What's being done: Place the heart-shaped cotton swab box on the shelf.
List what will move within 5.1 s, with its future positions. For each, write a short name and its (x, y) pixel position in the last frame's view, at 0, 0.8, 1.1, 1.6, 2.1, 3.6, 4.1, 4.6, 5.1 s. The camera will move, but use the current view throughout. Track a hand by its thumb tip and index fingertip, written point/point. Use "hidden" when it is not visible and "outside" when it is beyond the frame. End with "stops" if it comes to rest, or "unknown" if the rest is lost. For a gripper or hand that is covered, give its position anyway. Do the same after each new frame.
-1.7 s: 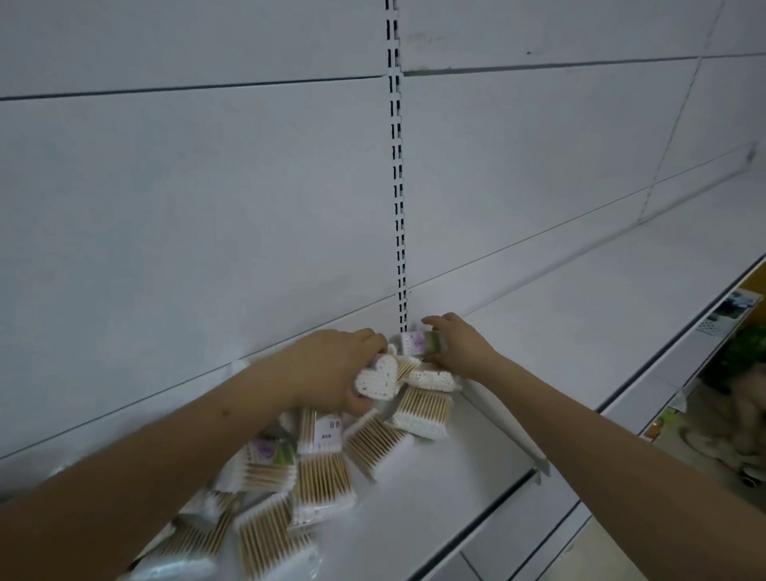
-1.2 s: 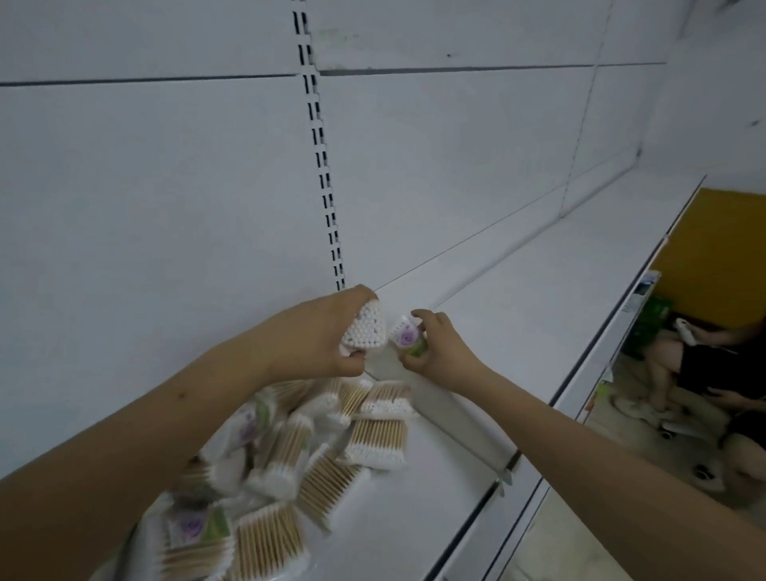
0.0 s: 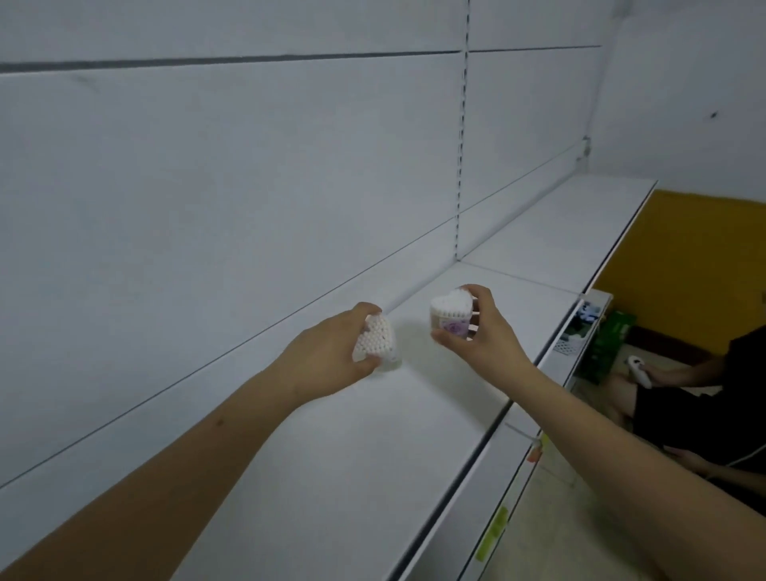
heart-shaped cotton swab box: (452, 314) (472, 239) (469, 242) (468, 253) (464, 255) hidden hidden hidden hidden
heart-shaped cotton swab box: (377, 341) (448, 277) (454, 271) (447, 268) (447, 263) hidden hidden hidden hidden
left hand: (382, 352)/(381, 305) (451, 282)/(447, 247) (470, 273)/(450, 247) (459, 284)/(436, 255) (457, 287)/(444, 257) unknown
right hand: (433, 331)/(455, 292) (469, 245)/(473, 226) (467, 249)/(470, 231) (465, 260)/(468, 241) (463, 262)/(468, 251) unknown

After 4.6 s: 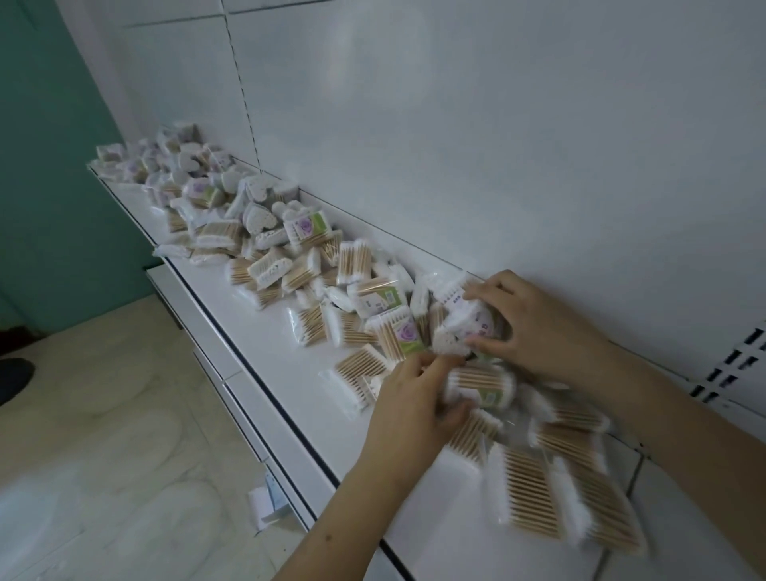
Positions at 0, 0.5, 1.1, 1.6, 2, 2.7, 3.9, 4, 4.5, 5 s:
heart-shaped cotton swab box: (467, 327) (498, 298) outside hidden hidden hidden hidden hidden hidden hidden
heart-shaped cotton swab box: (480, 386) (423, 389) outside hidden hidden hidden hidden hidden hidden hidden
left hand: (473, 399)/(466, 357) (433, 400)/(424, 366) outside unknown
right hand: (464, 340)/(463, 294) (490, 321)/(503, 266) outside unknown

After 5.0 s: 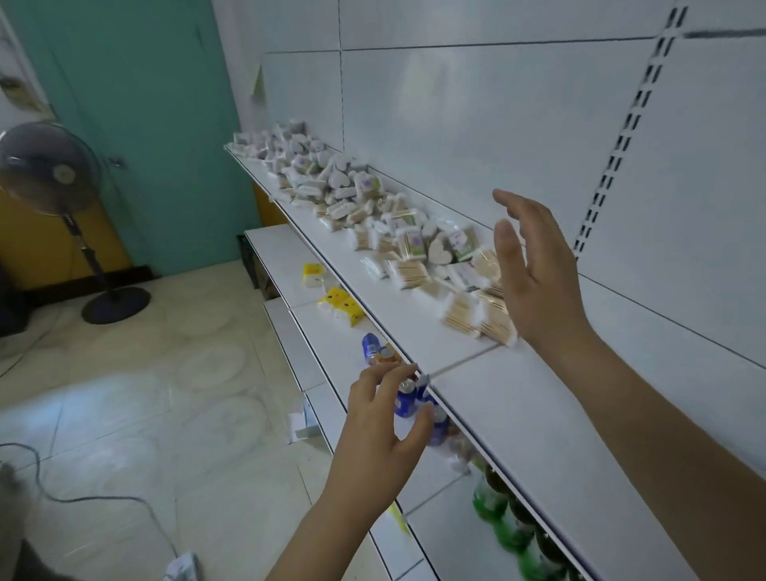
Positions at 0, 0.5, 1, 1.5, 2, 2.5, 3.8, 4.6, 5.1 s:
heart-shaped cotton swab box: (458, 240) (458, 240) (458, 240) (453, 242) (487, 220) (660, 312) outside outside outside
heart-shaped cotton swab box: (410, 244) (410, 244) (410, 239) (406, 237) (418, 214) (520, 283) outside outside outside
left hand: (429, 406)/(422, 364) (407, 282)/(402, 260) (415, 258)/(405, 226) (419, 257)/(405, 227) (431, 242)/(417, 204) (543, 309)/(531, 274) outside outside outside
right hand: (505, 222)/(497, 195) (475, 175)/(470, 166) (474, 234)/(482, 218) (450, 263)/(454, 237) (482, 232)/(501, 198) (643, 320)/(708, 285) outside outside outside

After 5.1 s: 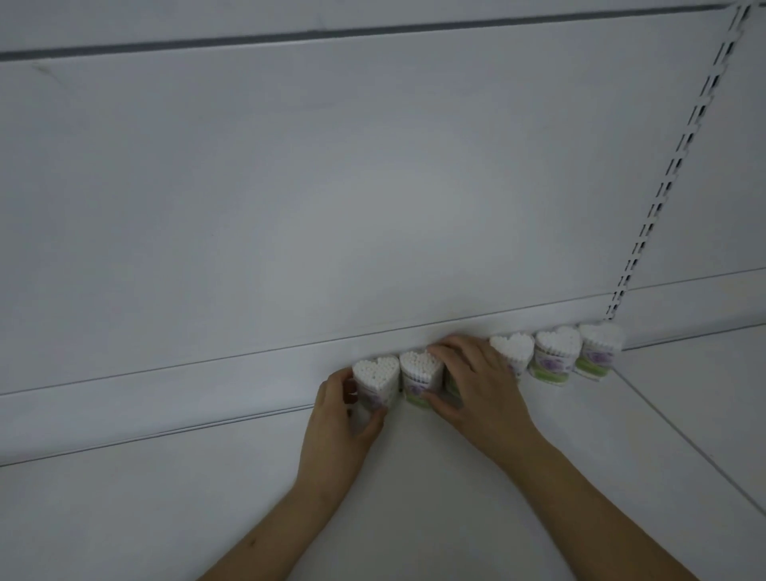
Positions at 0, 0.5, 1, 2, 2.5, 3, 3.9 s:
left hand: (383, 407)/(361, 375) (286, 457)/(248, 420) outside outside outside outside outside
right hand: (428, 389)/(435, 350) (292, 326)/(296, 280) outside outside outside outside outside

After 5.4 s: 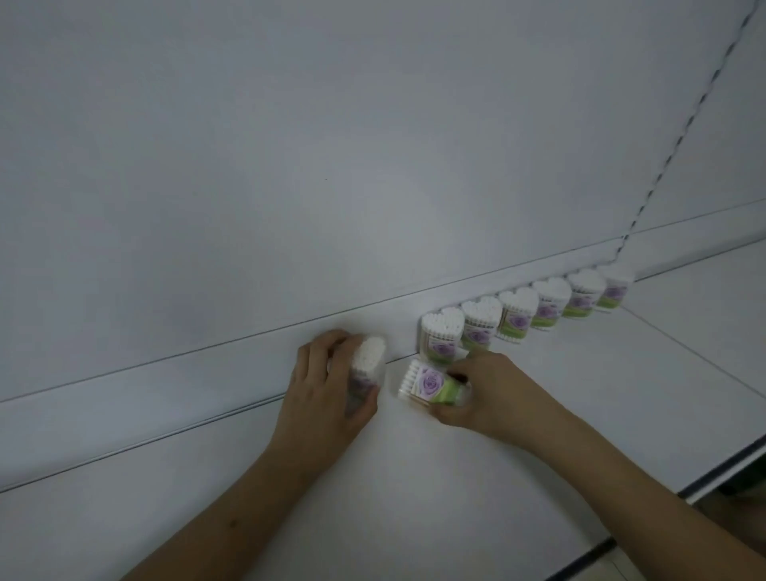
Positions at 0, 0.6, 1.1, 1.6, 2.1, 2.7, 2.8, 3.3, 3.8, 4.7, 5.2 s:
heart-shaped cotton swab box: (432, 385) (419, 366) (406, 352) (402, 350) hidden hidden hidden hidden hidden hidden hidden
left hand: (370, 388)/(356, 341) (366, 381)/(358, 341) (368, 383)/(359, 340) (369, 385)/(360, 344) (216, 455)/(159, 408) unknown
right hand: (428, 405)/(446, 393) (401, 392)/(435, 360) (392, 375)/(434, 391) (416, 358)/(418, 330) (136, 310)/(132, 259) unknown

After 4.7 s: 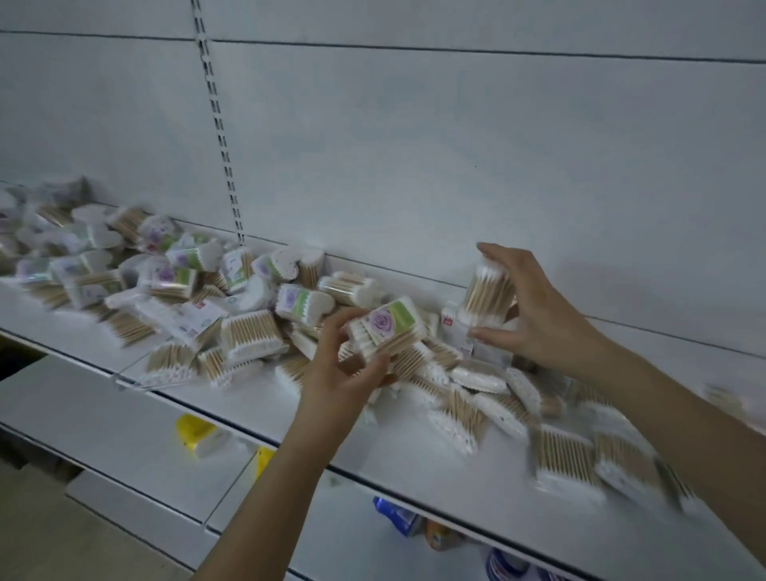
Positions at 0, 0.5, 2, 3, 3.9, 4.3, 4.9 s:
heart-shaped cotton swab box: (488, 296) outside outside outside outside outside outside
heart-shaped cotton swab box: (387, 329) (594, 444) outside outside outside outside outside
left hand: (384, 354)/(372, 318) (575, 410)/(583, 417) outside outside outside outside outside
right hand: (470, 334)/(476, 256) (736, 471)/outside outside outside outside outside outside

